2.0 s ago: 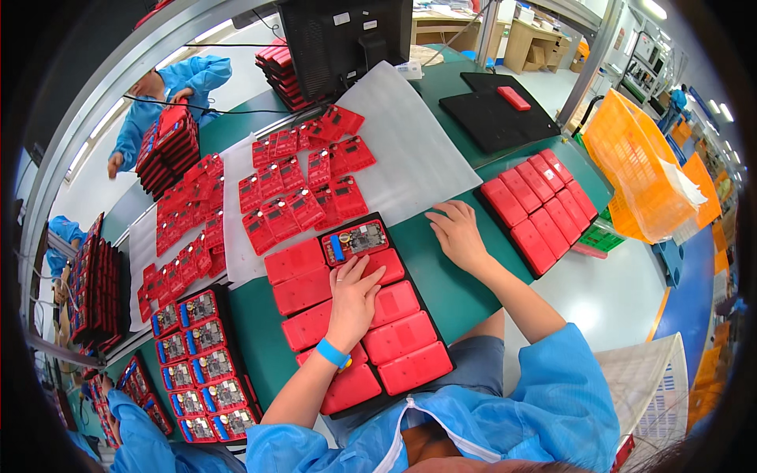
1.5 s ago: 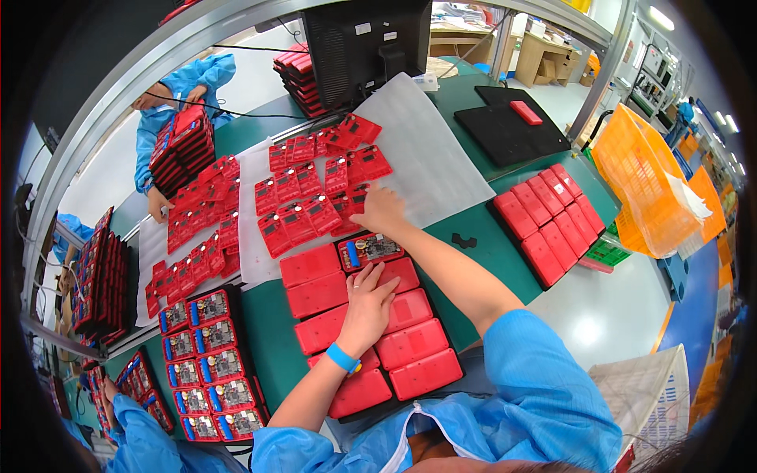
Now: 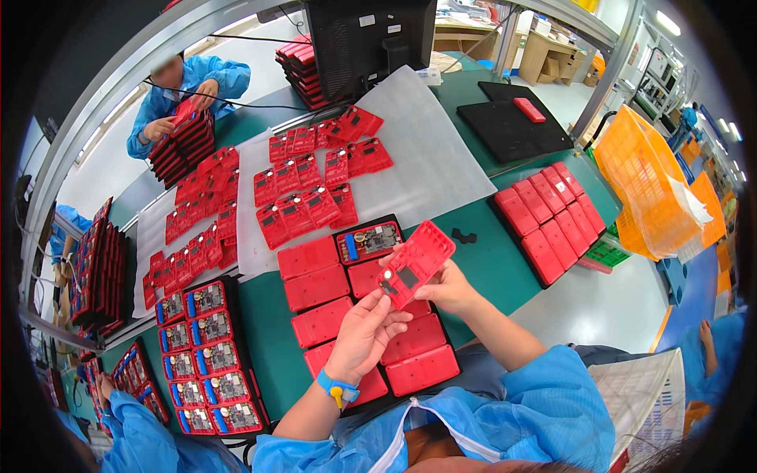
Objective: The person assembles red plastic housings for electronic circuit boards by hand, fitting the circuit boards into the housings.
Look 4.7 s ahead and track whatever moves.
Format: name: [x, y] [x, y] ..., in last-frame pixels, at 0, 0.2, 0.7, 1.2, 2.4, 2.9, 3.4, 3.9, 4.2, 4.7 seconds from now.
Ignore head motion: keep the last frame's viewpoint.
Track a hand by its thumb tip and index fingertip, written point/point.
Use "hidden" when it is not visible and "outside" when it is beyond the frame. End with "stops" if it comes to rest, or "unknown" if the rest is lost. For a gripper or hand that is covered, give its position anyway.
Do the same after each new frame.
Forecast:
red plastic housing cover: [416, 264] [393, 218] [368, 237] [366, 244] [375, 249] [369, 242] [371, 246] [372, 242] [380, 235] [385, 233]
red housing base with circuit board: [369, 241] [369, 241] [369, 241] hidden [374, 252] [373, 250] [372, 248] [375, 243] [384, 236] [391, 235]
left hand: [383, 298]/[392, 286] [352, 291]/[370, 284] [299, 268]/[305, 260] [318, 255]/[321, 247] [352, 260]/[350, 244] [344, 247]/[339, 223] [355, 259]/[350, 243] [351, 260]/[346, 243] [371, 251]/[367, 226] [376, 242]/[376, 229]
right hand: [409, 296]/[397, 244] [395, 257]/[394, 207] [386, 254]/[368, 230] [386, 260]/[371, 248] [396, 247]/[392, 235] [384, 230]/[380, 222] [400, 246]/[389, 231] [392, 243]/[389, 230] [389, 242]/[387, 224] [465, 243]/[469, 231]

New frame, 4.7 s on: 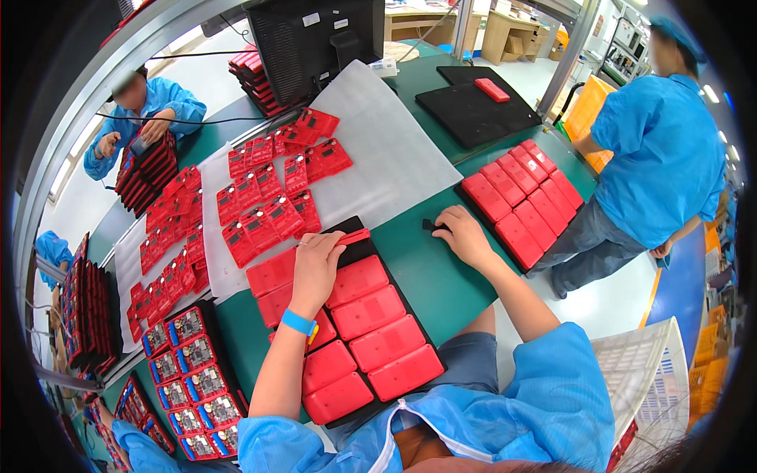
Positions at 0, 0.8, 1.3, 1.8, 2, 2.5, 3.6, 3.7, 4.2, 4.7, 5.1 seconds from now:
small flat black tool: [432, 226] hidden hidden hidden hidden hidden [382, 194] [392, 200] [430, 222] [425, 220] [413, 222]
left hand: [342, 247]/[341, 233] [345, 252]/[345, 238] [345, 251]/[346, 238] [344, 251]/[344, 239] [338, 246]/[337, 238] [342, 248]/[339, 239] [340, 256]/[333, 244] [346, 261]/[340, 245] [345, 263]/[341, 245] [340, 250]/[342, 237] [355, 252]/[349, 238]
right hand: [436, 235]/[439, 223] [377, 245]/[368, 234] [367, 246]/[363, 235] [357, 248]/[357, 240] [359, 245]/[354, 235] [354, 246]/[350, 238] [396, 209]/[380, 192] [422, 212]/[408, 199] [371, 256]/[360, 232] [428, 228]/[432, 217] [411, 217]/[415, 212]

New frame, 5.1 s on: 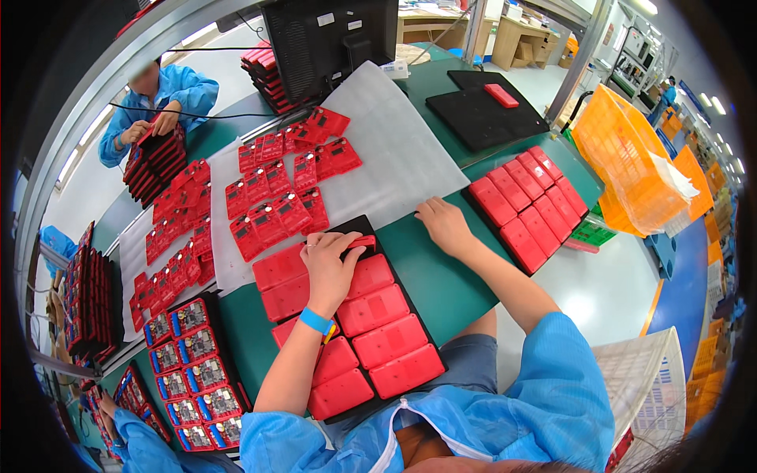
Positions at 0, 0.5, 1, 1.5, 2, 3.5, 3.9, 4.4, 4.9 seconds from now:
red housing base with circuit board: [361, 245] [360, 248] [366, 249] [365, 250] [368, 258] [365, 255] [360, 255] [355, 255] [350, 256]
small flat black tool: [421, 223] [403, 226] [381, 229] [390, 234] [398, 239] hidden hidden hidden hidden
left hand: [362, 251]/[357, 236] [364, 251]/[359, 238] [364, 254]/[359, 239] [364, 255]/[359, 239] [365, 265]/[360, 251] [364, 257]/[361, 246] [362, 258]/[360, 246] [363, 256]/[358, 246] [351, 257]/[343, 245]
right hand: [418, 218]/[423, 213] [380, 248]/[373, 238] [388, 241]/[380, 226] [383, 243]/[379, 232] [388, 242]/[385, 231] [379, 250]/[379, 241] [373, 260]/[371, 245] [372, 259]/[370, 250] [371, 253]/[366, 245]

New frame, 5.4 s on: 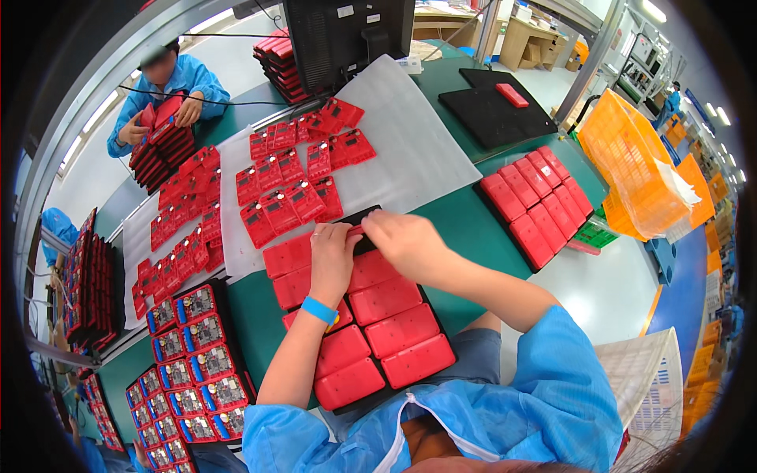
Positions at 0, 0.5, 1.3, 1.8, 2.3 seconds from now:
left hand: [355, 237]/[351, 227] [360, 248]/[357, 230] [285, 324]/[282, 310] [276, 351]/[269, 335] [358, 400]/[368, 393]
right hand: [383, 234]/[373, 223] [444, 227]/[443, 210] [407, 273]/[406, 265] [405, 255]/[407, 256] [353, 203]/[360, 204]

